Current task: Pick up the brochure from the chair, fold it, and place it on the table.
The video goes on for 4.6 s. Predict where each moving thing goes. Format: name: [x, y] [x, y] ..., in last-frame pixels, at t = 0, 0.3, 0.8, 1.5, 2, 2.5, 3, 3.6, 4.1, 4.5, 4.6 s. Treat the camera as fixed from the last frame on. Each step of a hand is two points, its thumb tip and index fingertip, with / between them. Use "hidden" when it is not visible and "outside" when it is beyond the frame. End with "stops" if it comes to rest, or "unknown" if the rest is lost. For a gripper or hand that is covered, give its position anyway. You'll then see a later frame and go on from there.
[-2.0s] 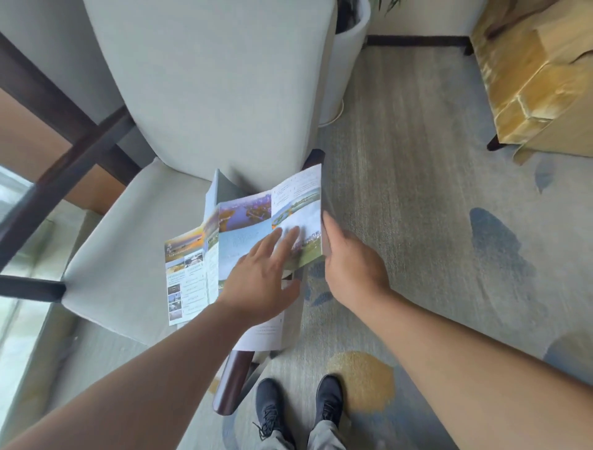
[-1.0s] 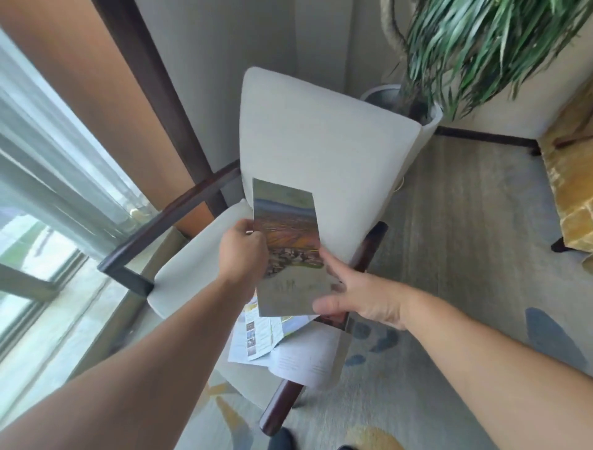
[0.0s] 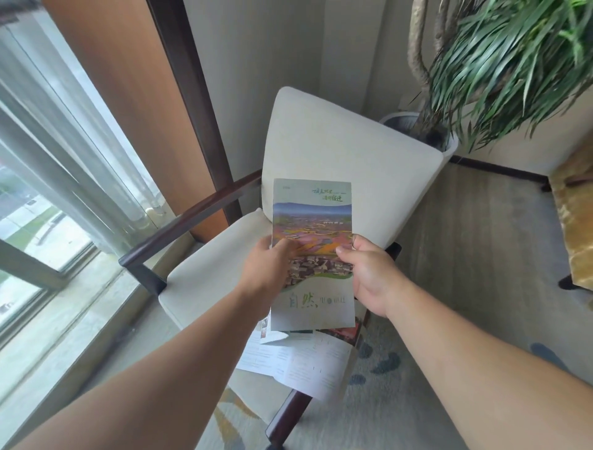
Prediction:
brochure with colorful fields cover: [313, 255] [303, 255] [257, 247] [132, 320] outside outside outside outside outside outside outside
left hand: [298, 241]/[292, 240] [280, 241]/[283, 225] [259, 233]/[253, 218] [153, 288]/[154, 268] outside outside outside outside outside outside outside
right hand: [335, 250]/[330, 245] [324, 244]/[325, 238] [309, 238]/[300, 227] [218, 255]/[224, 248] outside outside outside outside outside outside outside

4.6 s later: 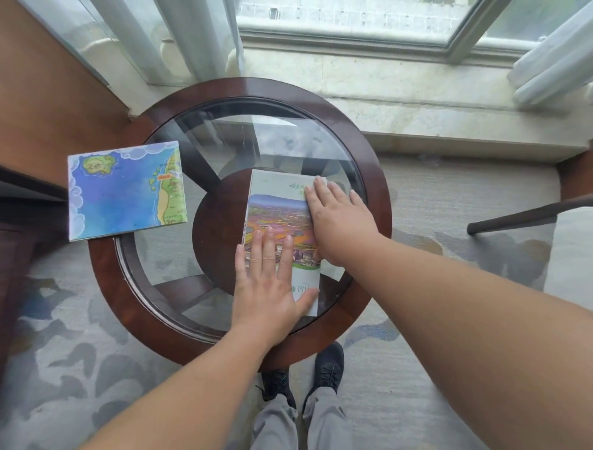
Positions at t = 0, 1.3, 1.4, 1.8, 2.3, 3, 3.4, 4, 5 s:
left hand: [312, 283]/[283, 236] outside outside outside outside outside outside unknown
right hand: [317, 233]/[310, 177] outside outside outside outside outside outside unknown

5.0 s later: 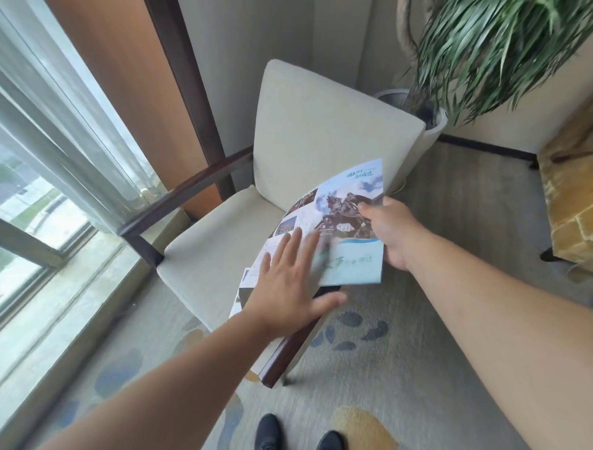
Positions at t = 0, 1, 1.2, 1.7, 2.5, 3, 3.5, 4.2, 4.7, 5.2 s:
brochure with horse statue cover: [329, 232] [333, 232] [319, 244] [308, 242] [307, 236] [304, 235] [269, 236] outside outside outside
left hand: [346, 294]/[317, 229] [296, 218]/[293, 233] [286, 229]/[296, 225] [274, 221]/[277, 222] [280, 216]/[290, 207] [280, 217]/[287, 205] [240, 223]/[239, 211] outside outside outside
right hand: [356, 206]/[353, 206] [346, 224]/[343, 218] [330, 234]/[329, 232] [327, 231]/[321, 228] [325, 221]/[320, 218] [325, 221]/[319, 216] [290, 207]/[290, 192] outside outside outside

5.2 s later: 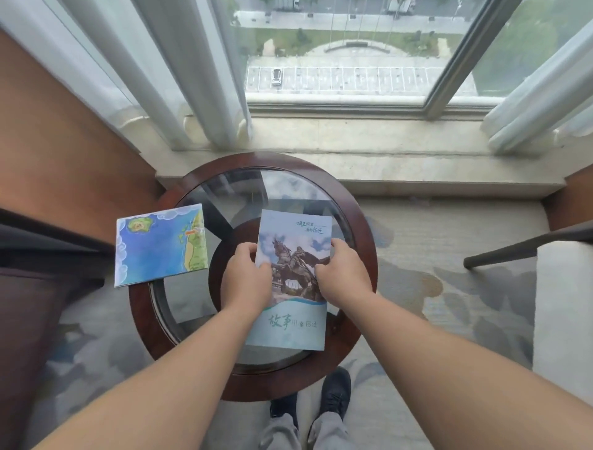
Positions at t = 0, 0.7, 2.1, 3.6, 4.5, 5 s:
left hand: [262, 256]/[260, 249] [262, 266]/[255, 254] [306, 299]/[294, 263] outside outside outside
right hand: [321, 263]/[320, 249] [309, 271]/[315, 249] [322, 275]/[331, 239] outside outside outside

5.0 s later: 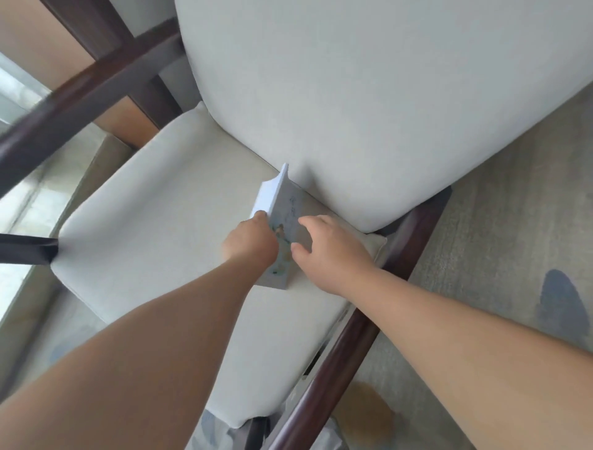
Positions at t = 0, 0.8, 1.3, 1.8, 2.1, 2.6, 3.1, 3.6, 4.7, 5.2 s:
pale illustrated guide booklet: [281, 225] hidden hidden hidden hidden hidden outside outside outside outside

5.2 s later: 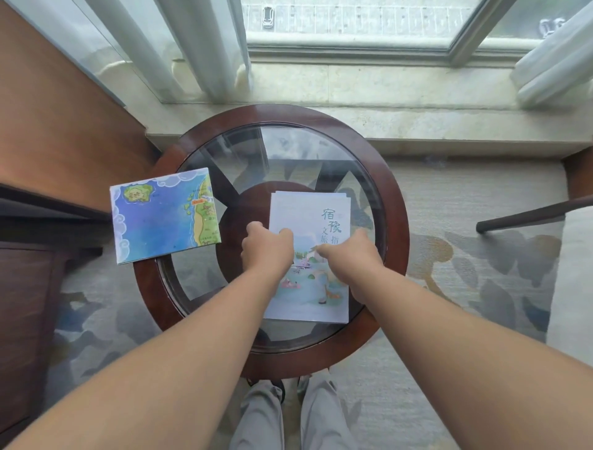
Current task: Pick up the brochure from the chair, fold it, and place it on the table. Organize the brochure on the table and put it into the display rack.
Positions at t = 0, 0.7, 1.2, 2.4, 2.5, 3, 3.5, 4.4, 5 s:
pale illustrated guide booklet: [309, 257] [304, 258] [295, 254] [295, 254] [295, 254] [295, 254] [295, 254] [304, 320] [302, 334]
blue folded cartoon map: [165, 215] [165, 215] [183, 226] [198, 247] [200, 229] [308, 251] [310, 255] [306, 258] [303, 258]
left hand: [280, 233]/[258, 227] [278, 236]/[263, 233] [238, 236]/[221, 206] [205, 219]/[174, 207] [188, 201]/[166, 196] [285, 233]/[266, 222] [330, 257]/[309, 216] [286, 238]/[265, 238] [289, 239]/[281, 230]
right hand: [321, 246]/[348, 237] [318, 244]/[345, 236] [269, 244]/[281, 205] [238, 265]/[245, 228] [239, 254]/[252, 214] [327, 249]/[346, 205] [330, 266]/[330, 205] [333, 259]/[350, 245] [328, 244]/[327, 233]

